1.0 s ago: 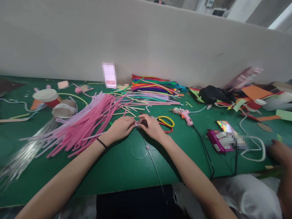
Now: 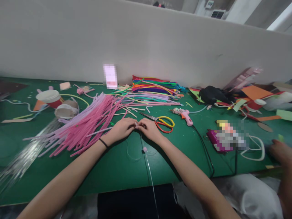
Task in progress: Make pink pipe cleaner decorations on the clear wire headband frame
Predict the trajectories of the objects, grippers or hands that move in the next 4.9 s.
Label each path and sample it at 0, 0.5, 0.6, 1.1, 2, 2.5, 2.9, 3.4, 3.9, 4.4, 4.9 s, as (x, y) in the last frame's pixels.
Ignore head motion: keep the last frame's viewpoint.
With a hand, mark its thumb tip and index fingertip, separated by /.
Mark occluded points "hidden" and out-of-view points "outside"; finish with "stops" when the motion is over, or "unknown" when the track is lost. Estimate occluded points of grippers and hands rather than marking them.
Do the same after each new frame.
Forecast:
clear wire headband frame with pink decorations: (144, 146) (148, 141) (147, 141) (148, 143) (142, 146) (144, 144) (143, 146) (143, 145) (143, 146) (144, 145) (146, 142)
light pink pipe cleaner: (101, 131) (101, 133) (102, 133) (102, 133) (101, 134) (99, 134) (115, 110) (133, 101) (127, 106) (150, 106) (143, 100)
left hand: (136, 127)/(138, 128) (135, 123)/(135, 125) (135, 123)/(135, 124) (136, 125)/(136, 126) (136, 125)/(135, 126) (134, 126)/(134, 126) (132, 124)/(136, 125) (137, 125)/(134, 122) (136, 124)/(136, 126) (134, 121)/(134, 123) (134, 123)/(135, 123)
right hand: (136, 127)/(137, 128) (141, 125)/(140, 123) (141, 125)/(140, 124) (141, 125)/(141, 127) (140, 127)/(139, 126) (140, 125)/(140, 126) (137, 128)/(136, 128) (137, 127)/(138, 127) (136, 128)/(138, 128) (138, 126)/(137, 126) (140, 124)/(139, 125)

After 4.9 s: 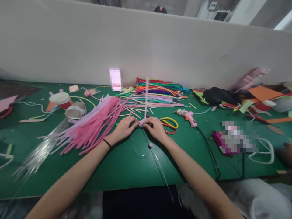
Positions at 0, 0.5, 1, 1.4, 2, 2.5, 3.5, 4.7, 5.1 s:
light pink pipe cleaner: (146, 102) (147, 103) (154, 104) (152, 103) (148, 103) (149, 104) (113, 129) (141, 106) (138, 108)
left hand: (138, 123)/(139, 124) (140, 127)/(139, 125) (140, 128)/(141, 128) (139, 127)/(139, 129) (139, 126)/(138, 128) (140, 126)/(140, 128) (139, 127)/(139, 126) (141, 130)/(142, 127) (141, 130)/(142, 127)

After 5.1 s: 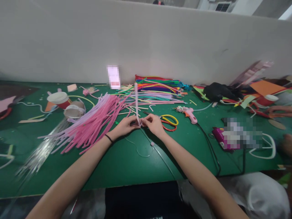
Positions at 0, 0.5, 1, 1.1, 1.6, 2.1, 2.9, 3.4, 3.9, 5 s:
clear wire headband frame with pink decorations: (151, 142) (155, 137) (156, 134) (156, 133) (136, 139) (136, 144) (134, 147) (130, 149) (131, 147) (140, 142)
light pink pipe cleaner: (137, 105) (121, 119) (110, 123) (110, 122) (119, 107) (111, 114) (119, 113) (116, 113) (125, 119) (101, 124)
left hand: (141, 127)/(142, 125) (140, 125)/(140, 125) (139, 124)/(137, 125) (139, 123)/(137, 125) (135, 117)/(133, 116) (138, 124)/(139, 117) (138, 124)/(138, 117) (133, 113)/(135, 115) (133, 118)/(135, 111) (147, 119)/(144, 119)
right hand: (141, 119)/(145, 121) (144, 117)/(147, 119) (148, 114)/(150, 117) (148, 114)/(150, 117) (145, 121)/(147, 120) (142, 126)/(142, 120) (142, 126)/(141, 117) (140, 128)/(140, 123) (143, 126)/(141, 123) (148, 119)/(148, 116)

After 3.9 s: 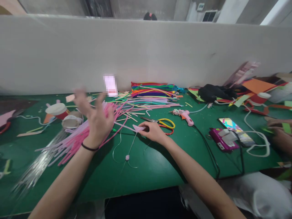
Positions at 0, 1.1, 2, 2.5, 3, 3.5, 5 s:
clear wire headband frame with pink decorations: (129, 153) (137, 147) (141, 151) stops
light pink pipe cleaner: (122, 125) (98, 132) (121, 134) (120, 135) (125, 133) (126, 133) (122, 136)
left hand: (129, 124)/(131, 117) (143, 124)/(140, 124) (144, 126)/(141, 129) (144, 126)/(137, 129) (147, 123)/(146, 126) (148, 123)/(147, 125) (143, 127)/(146, 123)
right hand: (140, 132)/(138, 129) (144, 124)/(144, 121) (147, 121)/(146, 122) (149, 116)/(145, 122) (147, 119)/(146, 122) stops

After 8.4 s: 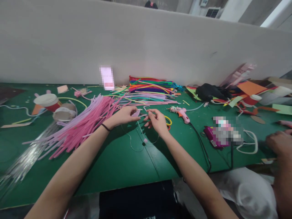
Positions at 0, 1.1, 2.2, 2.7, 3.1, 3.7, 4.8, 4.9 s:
clear wire headband frame with pink decorations: (144, 137) (140, 145) stops
light pink pipe cleaner: (135, 114) (118, 126) (121, 131) (122, 131) (123, 131) (122, 131) (125, 129) (124, 129)
left hand: (141, 119)/(136, 116) (143, 118)/(139, 124) (143, 116)/(139, 116) (143, 117)/(140, 118) (143, 119)/(140, 122) (142, 118)/(140, 122) (145, 117)/(142, 120) (145, 117)/(142, 120)
right hand: (148, 111)/(147, 112) (143, 114)/(143, 112) (144, 114)/(144, 113) (144, 115)/(144, 112) (143, 117)/(143, 113) (144, 117)/(141, 114) (143, 115)/(143, 116) (143, 115)/(143, 117)

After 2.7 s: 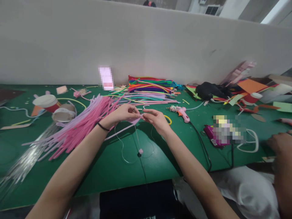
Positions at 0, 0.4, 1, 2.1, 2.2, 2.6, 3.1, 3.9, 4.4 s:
left hand: (142, 117)/(140, 118) (142, 118)/(140, 122) (141, 118)/(140, 121) (144, 117)/(142, 120) (144, 117)/(142, 120) (137, 123)/(138, 122) (139, 124)/(139, 122) (141, 122)/(140, 123) (135, 115)/(134, 115)
right hand: (143, 115)/(143, 111) (142, 116)/(142, 112) (143, 117)/(141, 113) (143, 115)/(142, 116) (142, 115)/(142, 116) (141, 116)/(141, 118) (142, 118)/(142, 122) (142, 116)/(143, 120) (145, 111)/(147, 117)

